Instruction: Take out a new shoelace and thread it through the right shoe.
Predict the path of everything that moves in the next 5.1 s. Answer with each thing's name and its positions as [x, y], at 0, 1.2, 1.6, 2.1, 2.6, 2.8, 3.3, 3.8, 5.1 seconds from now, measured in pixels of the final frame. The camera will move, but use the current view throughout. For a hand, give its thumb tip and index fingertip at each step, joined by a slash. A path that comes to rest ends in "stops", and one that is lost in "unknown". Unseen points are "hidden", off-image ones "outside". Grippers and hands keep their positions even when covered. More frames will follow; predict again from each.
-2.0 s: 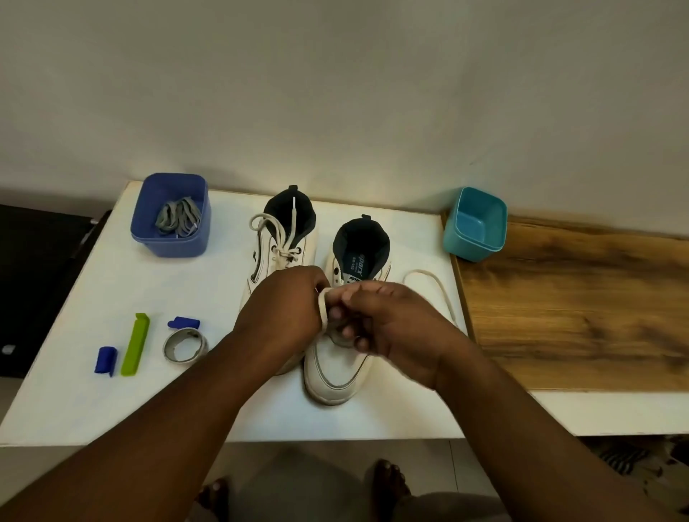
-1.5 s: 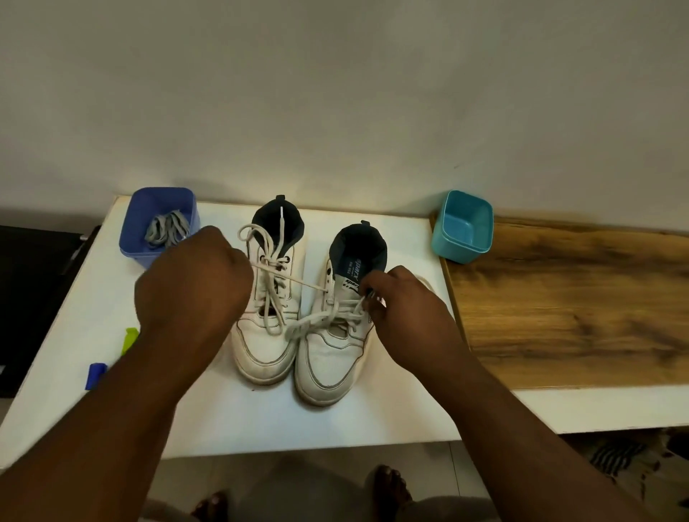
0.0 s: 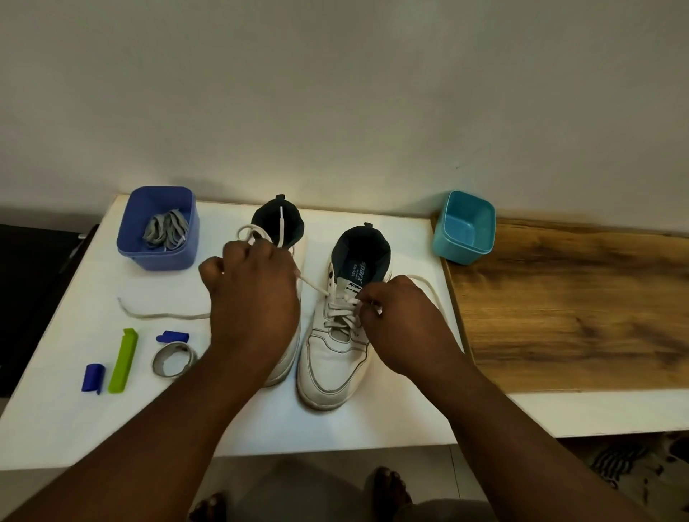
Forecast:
white shoelace: [338, 308] [339, 298] [309, 313] [343, 283] [324, 279] [357, 327] [339, 312] [354, 315] [361, 316]
white sneaker with dark lining: [340, 321] [346, 328] [351, 317] [351, 317] [351, 317] [351, 317] [344, 319] [347, 325] [358, 325]
left hand: [280, 277]/[277, 268] [329, 246]/[355, 234] [285, 250]/[294, 209] [281, 291]/[298, 283] [322, 263]/[338, 271] [326, 272]/[347, 277] [317, 263]/[334, 246] [353, 285]/[352, 282] [355, 290]/[354, 287]
right hand: [364, 297]/[355, 293] [352, 300]/[359, 269] [321, 348]/[320, 360] [403, 253]/[399, 239] [325, 320]/[315, 311] [327, 322]/[317, 315] [356, 294]/[380, 310] [366, 304]/[365, 306] [375, 296]/[373, 303]

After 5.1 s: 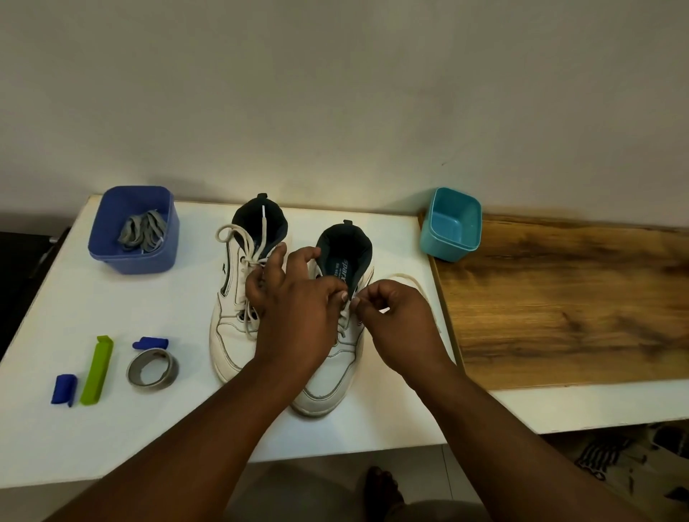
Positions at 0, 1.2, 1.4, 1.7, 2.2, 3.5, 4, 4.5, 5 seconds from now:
white shoelace: [346, 317] [341, 307] [342, 306] [348, 302] [344, 309] [398, 264] [337, 308] [397, 340] [326, 324]
left hand: [339, 291]/[339, 287] [350, 331]/[326, 289] [349, 332]/[326, 290] [349, 331]/[326, 288] [347, 333]/[329, 284] [323, 238]/[372, 272] [332, 260]/[333, 249] [383, 347]/[375, 347] [307, 260]/[307, 278]
right hand: [360, 296]/[358, 303] [372, 285]/[371, 278] [364, 298]/[368, 292] [415, 264]/[423, 260] [369, 284]/[371, 306] [321, 298]/[314, 317] [373, 242]/[340, 283] [409, 247]/[389, 242] [334, 289]/[326, 289]

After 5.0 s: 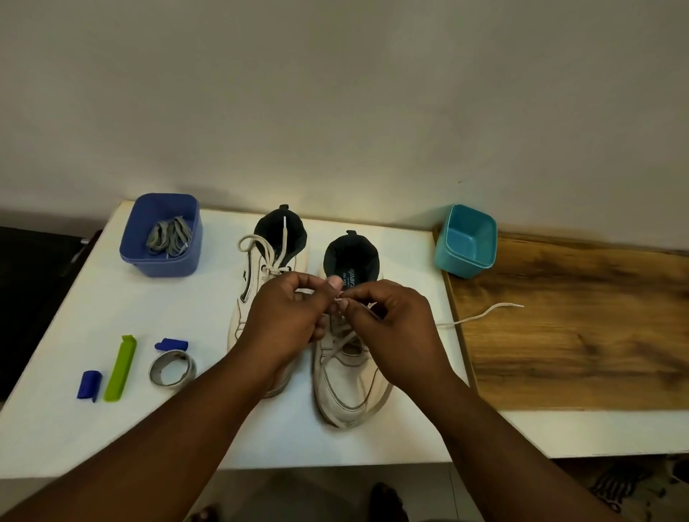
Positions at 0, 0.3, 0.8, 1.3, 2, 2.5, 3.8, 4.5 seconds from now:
white shoelace: [342, 334] [341, 327] [341, 325] [341, 330] [340, 315] [342, 322] [343, 316] [357, 318]
white sneaker with dark lining: [347, 336] [344, 333] [347, 333] [347, 337] [346, 334] [348, 335] [351, 333] [357, 323]
left hand: [327, 270]/[326, 288] [343, 285]/[328, 303] [327, 292]/[336, 302] [324, 298]/[334, 303] [274, 249]/[291, 253] [299, 332]/[289, 320] [318, 294]/[302, 281] [346, 293]/[345, 267]
right hand: [352, 300]/[344, 300] [355, 296]/[351, 298] [353, 291]/[346, 294] [344, 295]/[336, 300] [354, 309]/[342, 291] [368, 312]/[354, 299] [358, 306]/[353, 300] [396, 320]/[397, 295]

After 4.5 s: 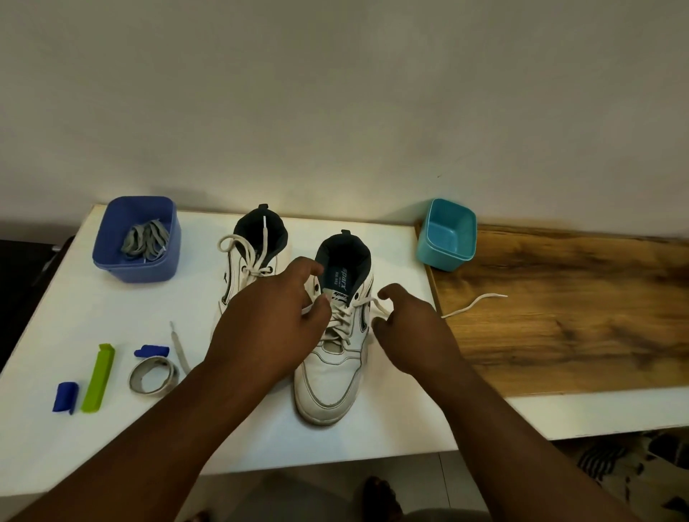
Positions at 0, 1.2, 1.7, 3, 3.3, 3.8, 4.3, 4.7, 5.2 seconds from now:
white shoelace: [340, 315] [357, 300] [337, 320] [325, 321] [323, 321] [327, 311] [329, 313] [325, 315] [336, 315]
left hand: [327, 291]/[325, 264] [359, 314]/[371, 331] [318, 268]/[307, 278] [315, 292]/[323, 289] [311, 292]/[317, 292] [195, 213]/[206, 228] [239, 250]/[239, 241] [300, 282]/[295, 283] [298, 337]/[313, 309]
right hand: [380, 315]/[380, 290] [371, 260]/[349, 270] [355, 274]/[347, 265] [340, 281]/[332, 283] [333, 286]/[324, 280] [352, 285]/[338, 280] [354, 297]/[337, 292] [341, 299]/[337, 288] [372, 290]/[366, 252]

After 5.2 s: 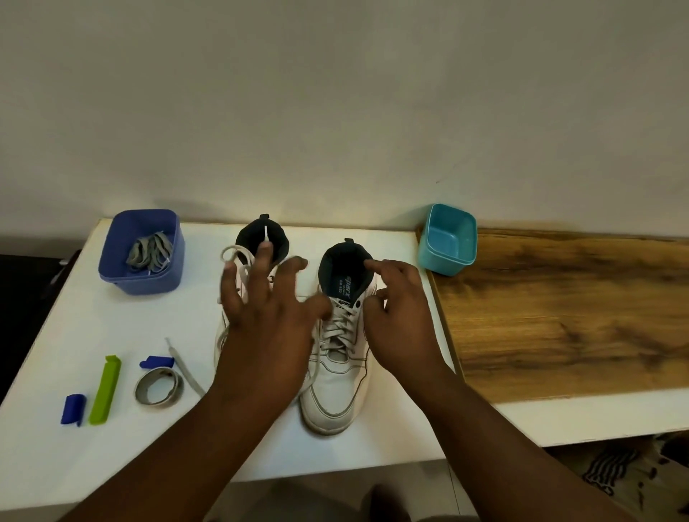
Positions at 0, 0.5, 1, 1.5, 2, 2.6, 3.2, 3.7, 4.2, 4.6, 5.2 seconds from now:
white shoelace: [338, 323] [317, 292] [336, 308] [257, 308] [334, 311] [335, 318] [338, 324] [347, 328] [349, 312] [345, 313] [347, 317]
left hand: [301, 345]/[315, 317] [301, 283]/[302, 270] [265, 280]/[290, 285] [338, 304]/[349, 270] [311, 286]/[310, 300] [330, 290]/[338, 290] [327, 289]/[329, 283] [338, 302]/[339, 299] [361, 313]/[338, 300] [360, 323]/[334, 293] [339, 310]/[330, 277]
right hand: [373, 297]/[366, 259] [311, 316]/[309, 335] [399, 258]/[390, 248] [337, 313]/[324, 316] [345, 293]/[331, 298] [348, 281]/[359, 291] [349, 295]/[362, 307] [359, 301]/[351, 303] [435, 278]/[431, 275] [366, 298]/[365, 294] [368, 294]/[368, 271]

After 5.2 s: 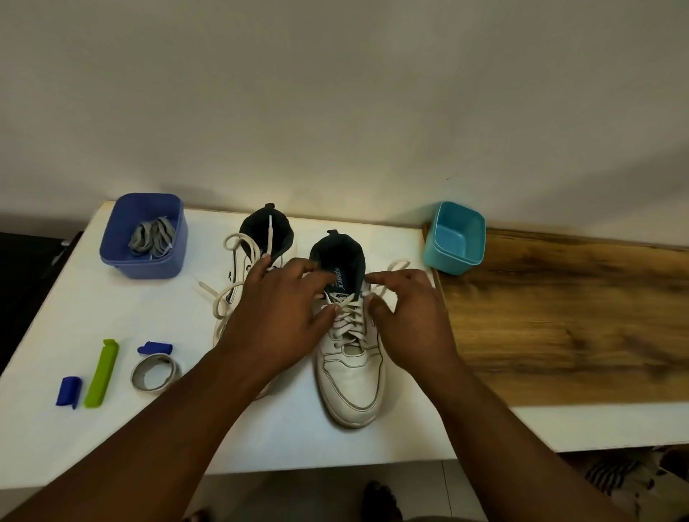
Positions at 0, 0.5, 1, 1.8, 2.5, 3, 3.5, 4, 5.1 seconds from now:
left hand: [342, 305]/[334, 270] [353, 335]/[338, 280] [323, 286]/[325, 290] [310, 271]/[321, 269] [329, 302]/[356, 303] [318, 308]/[346, 284] [278, 270]/[293, 250] [347, 305]/[341, 281] [346, 289]/[351, 292]
right hand: [372, 290]/[373, 267] [398, 283]/[399, 273] [370, 304]/[356, 281] [411, 279]/[408, 255] [306, 368]/[312, 378] [367, 274]/[343, 295] [456, 243]/[431, 258] [379, 291]/[401, 299] [367, 284]/[360, 276]

